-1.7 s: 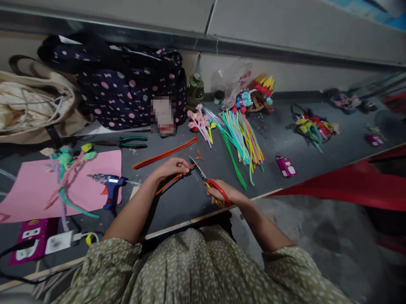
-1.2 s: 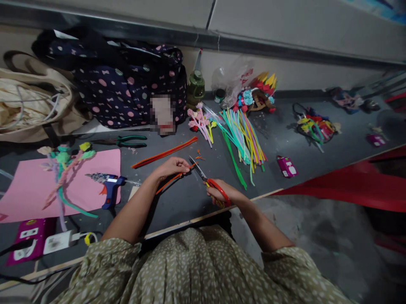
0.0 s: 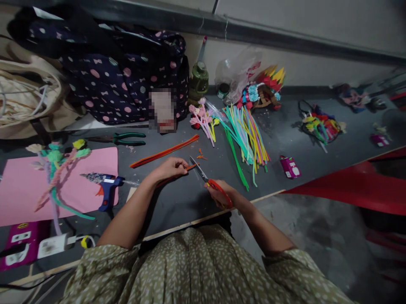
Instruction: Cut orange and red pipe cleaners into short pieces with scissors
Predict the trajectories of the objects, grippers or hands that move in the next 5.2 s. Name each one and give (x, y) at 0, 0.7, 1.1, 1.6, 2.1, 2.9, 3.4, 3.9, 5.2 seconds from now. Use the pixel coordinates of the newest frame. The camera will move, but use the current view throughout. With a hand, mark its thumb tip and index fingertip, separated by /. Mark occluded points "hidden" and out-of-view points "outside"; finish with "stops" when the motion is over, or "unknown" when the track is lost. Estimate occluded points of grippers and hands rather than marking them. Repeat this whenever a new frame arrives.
single orange pipe cleaner: (180, 173) (181, 172) (181, 170) (179, 172) (177, 169) (178, 170) (171, 166) (168, 166) (174, 173)
bunch of short orange pipe cleaner pieces: (201, 155) (201, 155) (201, 155) (201, 155) (201, 155) (201, 155) (201, 155) (197, 154) (197, 162)
left hand: (189, 173)/(189, 171) (182, 174)/(180, 175) (180, 172)/(178, 175) (179, 174)/(176, 175) (181, 171)/(178, 172) (182, 169)/(179, 170) (177, 159)/(175, 163) (177, 159)/(174, 162) (180, 170)/(179, 170)
right hand: (205, 187)/(206, 191) (207, 188)/(205, 188) (207, 191)/(204, 188) (204, 187)/(204, 189) (211, 198)/(206, 185) (209, 193)/(207, 189) (208, 180)/(210, 174) (202, 152)/(194, 149) (214, 195)/(214, 178)

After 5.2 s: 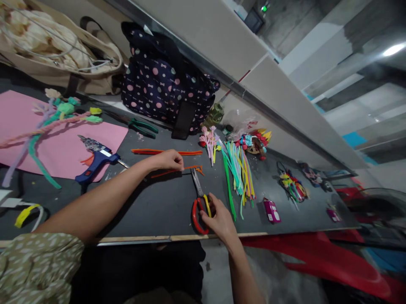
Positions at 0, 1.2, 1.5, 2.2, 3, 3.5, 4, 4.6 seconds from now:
scissors with red and yellow handles: (200, 200) (210, 201) (207, 200) (203, 194) (202, 194) stops
left hand: (182, 169)/(180, 171) (183, 169)/(180, 170) (182, 172)/(181, 172) (183, 174)/(182, 176) (184, 174)/(182, 175) (181, 176)/(178, 176) (179, 177)/(173, 178) (176, 174)/(173, 176)
right hand: (204, 211)/(207, 194) (206, 211)/(205, 198) (204, 207)/(202, 201) (200, 200)/(199, 205) (199, 199)/(197, 202) (198, 198)/(198, 199) (199, 198)/(197, 199) (197, 197)/(194, 196)

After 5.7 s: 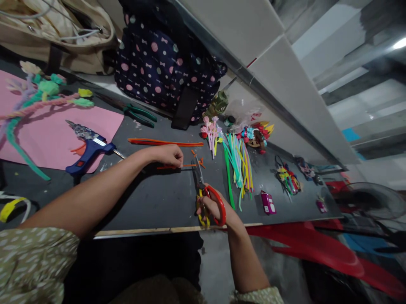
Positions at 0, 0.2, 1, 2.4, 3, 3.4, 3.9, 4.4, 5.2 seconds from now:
right hand: (200, 199)/(199, 196) (200, 199)/(199, 196) (198, 195)/(198, 196) (195, 192)/(193, 191) (204, 201)/(202, 188) (201, 200)/(199, 197) (199, 197)/(196, 195) stops

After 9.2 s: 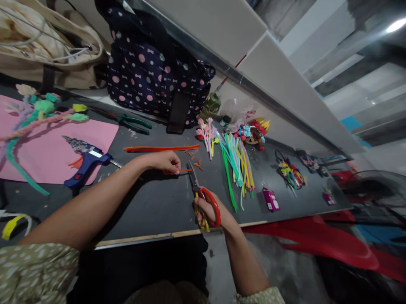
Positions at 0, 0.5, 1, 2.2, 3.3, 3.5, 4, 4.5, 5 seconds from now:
right hand: (195, 199)/(195, 200) (195, 198)/(195, 200) (193, 197)/(191, 194) (197, 206)/(195, 192) (195, 204)/(193, 196) (194, 202)/(193, 197) (194, 203)/(193, 199) (194, 201)/(192, 199) (195, 198)/(192, 195)

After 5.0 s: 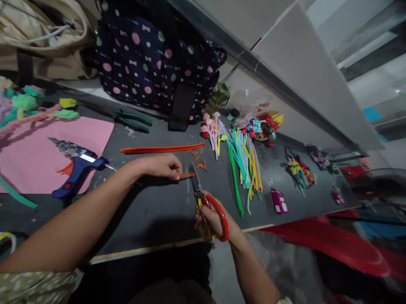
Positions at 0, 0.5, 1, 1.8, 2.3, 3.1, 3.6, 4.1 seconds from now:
scissors with red and yellow handles: (202, 198) (195, 201) (192, 196) (190, 198) (190, 198) (190, 198) (190, 198) (191, 194)
single orange pipe cleaner: (185, 176) (183, 169) (179, 153) (179, 152) (180, 153) (178, 153) (179, 154) (180, 158)
bunch of short orange pipe cleaner pieces: (200, 162) (200, 162) (200, 162) (200, 162) (199, 162) (199, 166) (204, 175) (204, 175)
left hand: (177, 180)/(176, 181) (177, 174)/(178, 173) (181, 156)/(180, 157) (179, 154)/(178, 155) (179, 155)/(178, 156) (179, 156)/(178, 157) (179, 158)/(177, 159) (182, 160)/(179, 160)
right hand: (199, 206)/(196, 201) (190, 206)/(189, 202) (191, 203)/(196, 185) (209, 154)/(203, 151) (205, 157)/(194, 153) (203, 164)/(193, 160) (209, 185)/(203, 179) (195, 210)/(197, 189)

